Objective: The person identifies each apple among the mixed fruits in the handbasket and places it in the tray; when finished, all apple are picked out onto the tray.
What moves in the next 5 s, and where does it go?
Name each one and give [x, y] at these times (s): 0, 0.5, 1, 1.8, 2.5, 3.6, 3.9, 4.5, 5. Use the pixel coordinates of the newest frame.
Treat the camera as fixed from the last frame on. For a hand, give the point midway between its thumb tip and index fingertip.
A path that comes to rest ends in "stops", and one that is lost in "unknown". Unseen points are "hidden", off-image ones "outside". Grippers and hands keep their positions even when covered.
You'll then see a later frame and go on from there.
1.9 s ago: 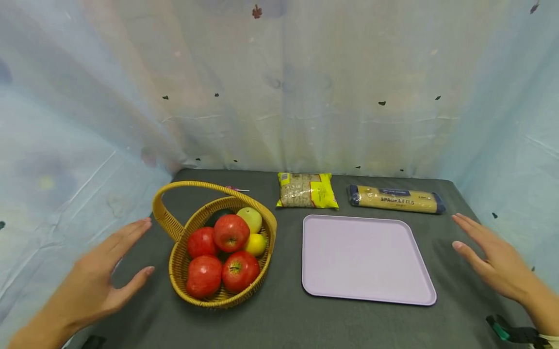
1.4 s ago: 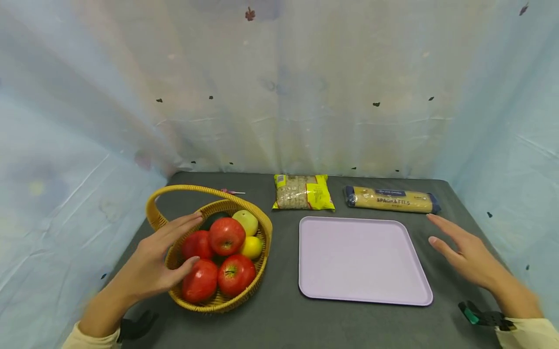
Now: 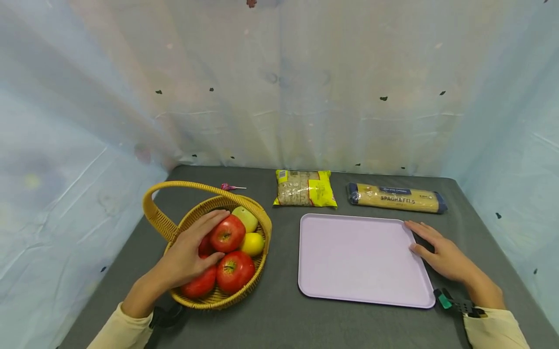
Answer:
red apple: [227, 234] [221, 231] [235, 244] [350, 232] [393, 225] [377, 232] [377, 232] [379, 232] [386, 236]
left hand: [221, 235] [216, 234] [230, 247] [350, 235] [399, 228] [378, 231] stops

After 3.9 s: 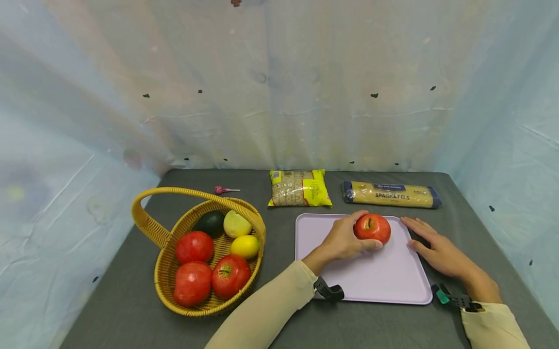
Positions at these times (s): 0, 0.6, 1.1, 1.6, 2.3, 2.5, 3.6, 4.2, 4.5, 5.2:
red apple: [231, 276] [231, 276] [231, 276] [231, 276] [231, 276] [231, 276] [231, 276] [231, 262] [227, 265] [251, 275]
left hand: [373, 229] [374, 229] [376, 232] [383, 227] [310, 290] [264, 284] [229, 278] [228, 263] [222, 262] [249, 273]

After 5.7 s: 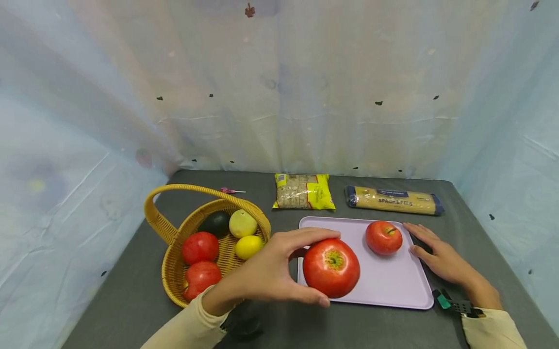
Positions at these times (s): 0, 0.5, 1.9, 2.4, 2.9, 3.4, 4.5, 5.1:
red apple: [331, 268] [396, 273] [399, 274] [395, 279] stops
left hand: [331, 269] [397, 275] [402, 272] [396, 279] [395, 278] [388, 278] [240, 274] [194, 280]

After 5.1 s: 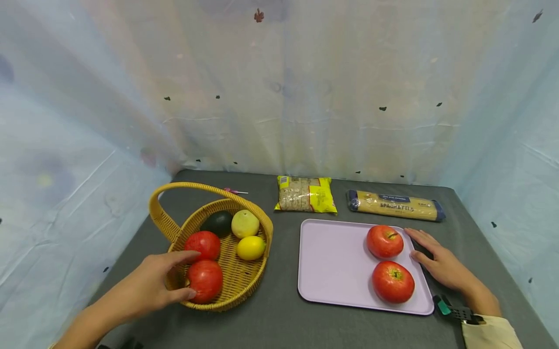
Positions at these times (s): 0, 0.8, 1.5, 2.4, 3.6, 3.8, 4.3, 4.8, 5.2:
red apple: [204, 280] [226, 279] [225, 272] [276, 263] [365, 229] [364, 229] [357, 228] [351, 233] [349, 237]
left hand: [196, 278] [228, 277] [225, 271] [274, 263] [365, 228] [365, 226] [359, 224] [352, 229] [350, 234]

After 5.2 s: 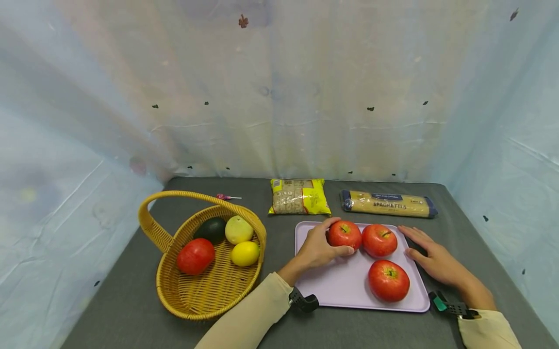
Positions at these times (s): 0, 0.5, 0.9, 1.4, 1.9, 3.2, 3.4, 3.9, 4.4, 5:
red apple: [196, 256] [196, 256] [196, 256] [196, 256] [196, 256] [202, 255] [207, 256] [211, 263] [209, 265] [226, 258]
left hand: [344, 234] [346, 238] [347, 237] [357, 240] [286, 275] [197, 252] [206, 249] [212, 259] [210, 262] [227, 258]

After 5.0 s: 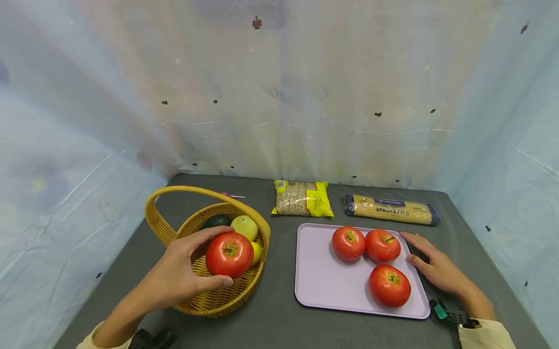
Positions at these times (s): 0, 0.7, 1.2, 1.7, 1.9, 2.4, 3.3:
red apple: [230, 256] [300, 270] [340, 271] [356, 276] [355, 277] [351, 282] [350, 280]
left hand: [231, 256] [301, 272] [344, 271] [360, 275] [356, 278] [352, 283] [334, 272]

